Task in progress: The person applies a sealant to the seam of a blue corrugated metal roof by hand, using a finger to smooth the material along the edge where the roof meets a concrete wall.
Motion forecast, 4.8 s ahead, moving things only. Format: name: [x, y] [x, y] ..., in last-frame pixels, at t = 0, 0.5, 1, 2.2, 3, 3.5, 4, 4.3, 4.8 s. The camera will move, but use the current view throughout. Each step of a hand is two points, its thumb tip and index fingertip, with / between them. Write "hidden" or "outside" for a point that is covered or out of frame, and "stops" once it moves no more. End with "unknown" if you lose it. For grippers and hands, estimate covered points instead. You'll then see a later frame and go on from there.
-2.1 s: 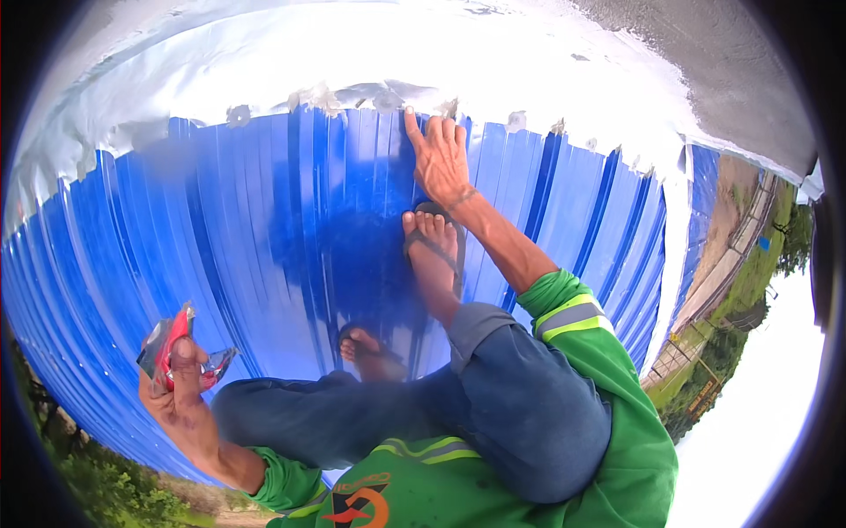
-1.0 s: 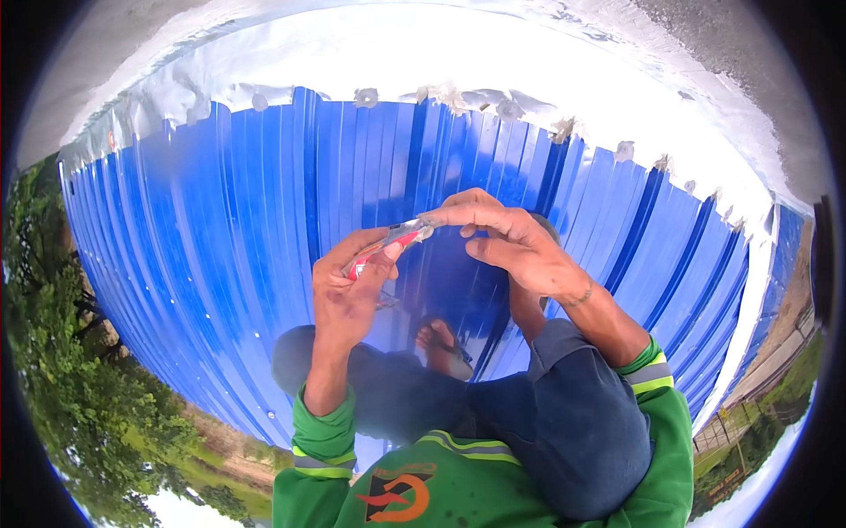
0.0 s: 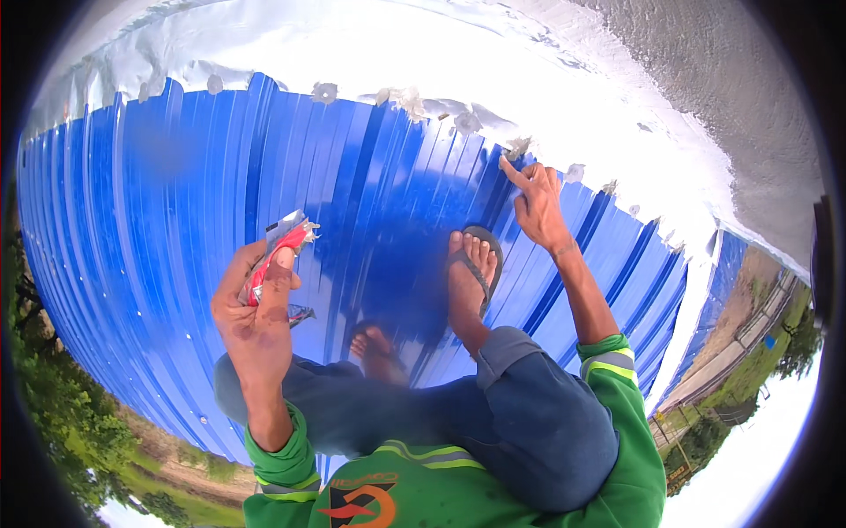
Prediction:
red and silver sealant pouch: [278, 256] [270, 290] [272, 305] [291, 307] [298, 306] [293, 312] [296, 313] [291, 305] [283, 293]
left hand: [286, 251]/[286, 241] [281, 283]/[276, 272] [285, 303]/[282, 280] [298, 312]/[292, 285] [304, 295]/[297, 284] [301, 301]/[294, 289] [303, 302]/[296, 290] unknown
right hand: [522, 201]/[498, 168] [531, 173]/[506, 149] [544, 160]/[515, 133] [524, 179]/[511, 148] [535, 176]/[508, 148] [556, 160]/[522, 136] [552, 163]/[517, 143] [555, 171]/[534, 139] [539, 181]/[524, 146]

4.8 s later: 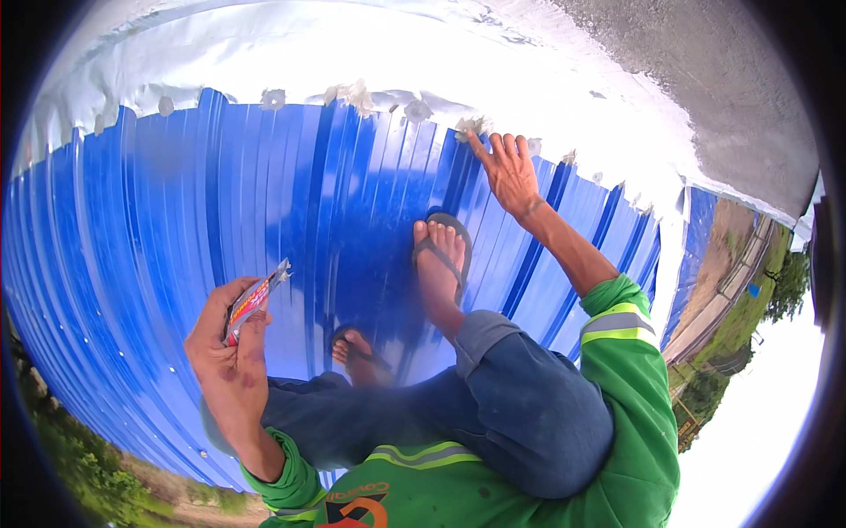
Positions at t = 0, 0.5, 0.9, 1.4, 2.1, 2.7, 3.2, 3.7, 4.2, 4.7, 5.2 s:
red and silver sealant pouch: [251, 302] [247, 303] [242, 291] [215, 257] [341, 220] [391, 172] [411, 197] [424, 204] [418, 208] [306, 197] [309, 211]
left hand: [254, 311]/[255, 289] [250, 306]/[249, 291] [248, 284]/[244, 276] [226, 258]/[226, 245] [353, 224]/[356, 221] [391, 169]/[398, 183] [426, 201]/[423, 186] [447, 204]/[434, 205] [434, 205]/[429, 209] [322, 198]/[318, 194] [324, 208]/[322, 205]
right hand: [499, 160]/[479, 127] [503, 148]/[475, 121] [544, 132]/[524, 101] [531, 154]/[521, 119] [489, 276]/[517, 242] [478, 238]/[483, 199] [498, 232]/[491, 184] [479, 233]/[465, 201] [476, 233]/[458, 209] [553, 214]/[559, 184] [557, 192]/[558, 162]

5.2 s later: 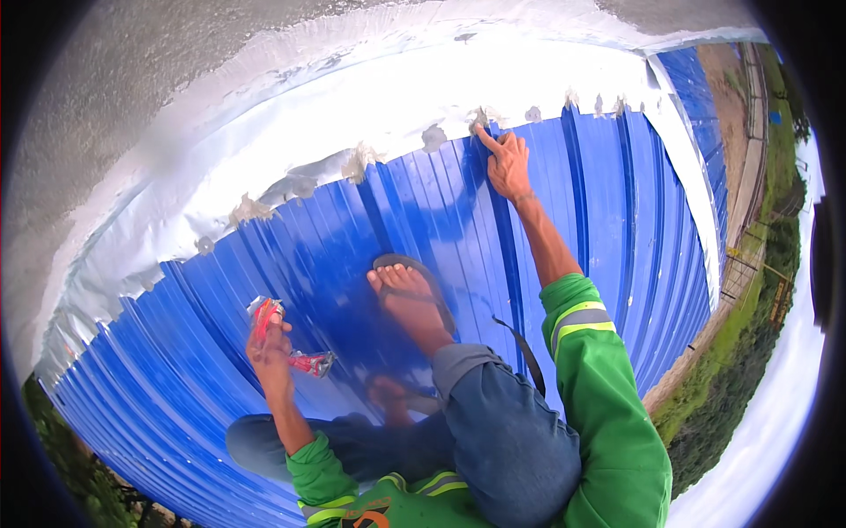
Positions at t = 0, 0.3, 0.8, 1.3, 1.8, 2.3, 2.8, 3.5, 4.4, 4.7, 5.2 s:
red and silver sealant pouch: [266, 321] [269, 315] [269, 343] [273, 342] [278, 343] [280, 338] [278, 339] [283, 340] [297, 320] [287, 314] [283, 296]
left hand: [273, 314]/[276, 309] [278, 312]/[279, 306] [276, 339]/[278, 333] [281, 338]/[284, 332] [286, 336]/[288, 331] [288, 334]/[292, 329] [286, 336]/[289, 329] [291, 335]/[293, 327] [300, 315]/[308, 311] [283, 313]/[295, 299] [327, 299]/[303, 275]
right hand: [498, 158]/[480, 128] [499, 150]/[481, 123] [505, 161]/[495, 135] [489, 173]/[489, 136] [474, 166]/[482, 131] [481, 168]/[478, 135] [489, 150]/[478, 121] [507, 158]/[491, 126] [365, 305]/[326, 292] [362, 308]/[341, 271] [366, 308]/[361, 245]

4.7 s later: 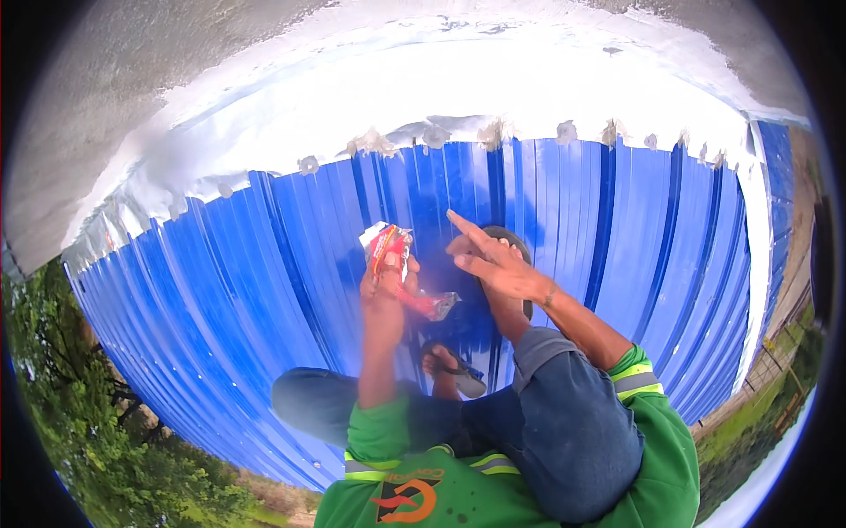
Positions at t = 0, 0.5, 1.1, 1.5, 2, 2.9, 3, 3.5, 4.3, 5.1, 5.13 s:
red and silver sealant pouch: [390, 255] [383, 238] [397, 226] [376, 243] [366, 250] [366, 245] [366, 247] [394, 251] [333, 249] [319, 265] [319, 265]
left hand: [389, 252]/[400, 243] [434, 252]/[413, 222] [414, 242]/[422, 232] [388, 249]/[387, 228] [364, 251]/[375, 231] [379, 243]/[383, 253] [379, 245]/[383, 257] [405, 251]/[404, 240] [346, 250]/[346, 249] [330, 265]/[330, 278] [330, 265]/[331, 278]
right hand: [462, 271]/[451, 229] [462, 273]/[473, 211] [460, 283]/[462, 221] [463, 283]/[456, 218] [454, 292]/[445, 226] [463, 271]/[450, 220] [465, 250]/[450, 202] [456, 255]/[428, 232] [529, 220]/[512, 192] [599, 177]/[600, 145] [598, 177]/[600, 144]

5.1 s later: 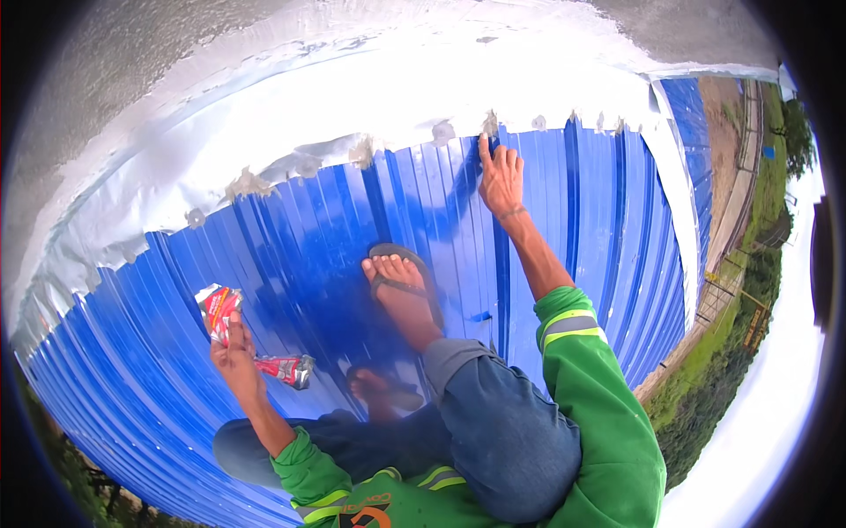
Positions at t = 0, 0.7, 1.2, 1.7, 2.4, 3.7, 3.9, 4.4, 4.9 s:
red and silver sealant pouch: [222, 317] [236, 303] [237, 309] [240, 309] [244, 320] [229, 325] [211, 333] [85, 215] [230, 209]
left hand: [232, 315]/[236, 327] [248, 304]/[249, 309] [247, 310]/[249, 313] [251, 311]/[253, 315] [253, 322]/[254, 322] [241, 323]/[245, 319] [228, 326]/[229, 313] [103, 222]/[116, 202] [259, 211]/[271, 190]
right hand: [490, 169]/[487, 136] [469, 146]/[472, 128] [494, 177]/[484, 144] [498, 168]/[488, 139] [507, 172]/[496, 140] [546, 234]/[551, 199] [525, 301]/[534, 267] [509, 383]/[530, 363] [538, 372]/[541, 352]

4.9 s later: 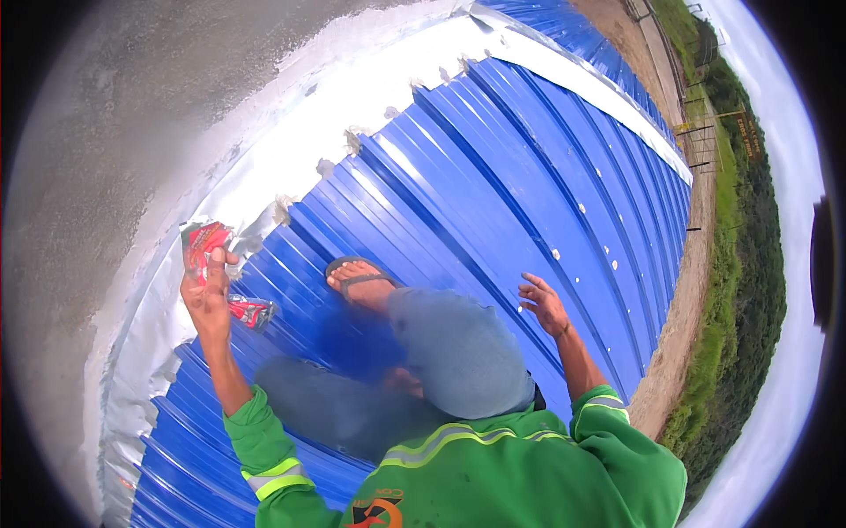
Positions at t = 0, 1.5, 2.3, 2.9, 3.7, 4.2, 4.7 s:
red and silver sealant pouch: [206, 253] [310, 333] [241, 322] [190, 473] hidden hidden hidden
left hand: [219, 246]/[223, 238] [310, 332]/[325, 329] [239, 309]/[265, 299] [183, 481]/[219, 454] unknown
right hand: [535, 295]/[529, 279] [631, 286]/[612, 279] [629, 253]/[603, 239] [642, 339]/[619, 307] outside unknown

